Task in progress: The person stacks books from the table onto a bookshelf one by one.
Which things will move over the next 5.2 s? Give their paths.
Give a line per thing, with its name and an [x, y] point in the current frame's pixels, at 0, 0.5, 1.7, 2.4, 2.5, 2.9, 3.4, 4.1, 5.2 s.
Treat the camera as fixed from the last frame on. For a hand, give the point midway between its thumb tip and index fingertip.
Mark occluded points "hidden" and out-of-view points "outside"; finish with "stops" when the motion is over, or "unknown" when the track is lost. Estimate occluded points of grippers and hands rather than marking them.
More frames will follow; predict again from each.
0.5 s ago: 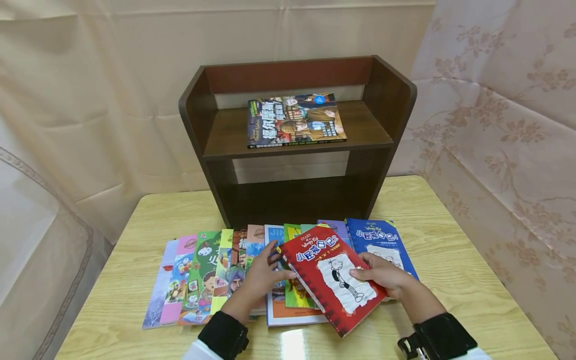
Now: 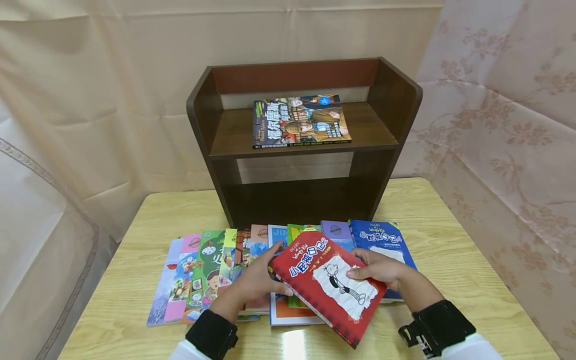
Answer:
red Wimpy Kid book: [328, 285] [330, 287] [320, 250] [311, 238] [309, 235] [302, 230] [299, 227] [302, 216] [301, 208]
left hand: [289, 262] [295, 267] [287, 251] [277, 245] [275, 244] [269, 240] [267, 238] [272, 226] [276, 218]
right hand: [346, 268] [345, 267] [352, 221] [347, 215] [343, 215] [334, 226] [331, 231] [331, 226] [327, 217]

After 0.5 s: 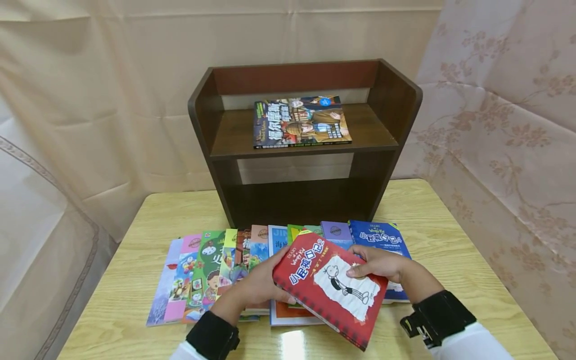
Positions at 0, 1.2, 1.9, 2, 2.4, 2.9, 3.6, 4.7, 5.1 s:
red Wimpy Kid book: [330, 287] [320, 250] [312, 239] [309, 236] [302, 230] [299, 227] [302, 216] [301, 208] [301, 206]
left hand: [295, 267] [287, 251] [277, 245] [275, 244] [270, 240] [267, 238] [272, 226] [276, 219] [278, 217]
right hand: [345, 267] [352, 222] [347, 215] [343, 216] [334, 226] [331, 232] [331, 226] [327, 217] [328, 214]

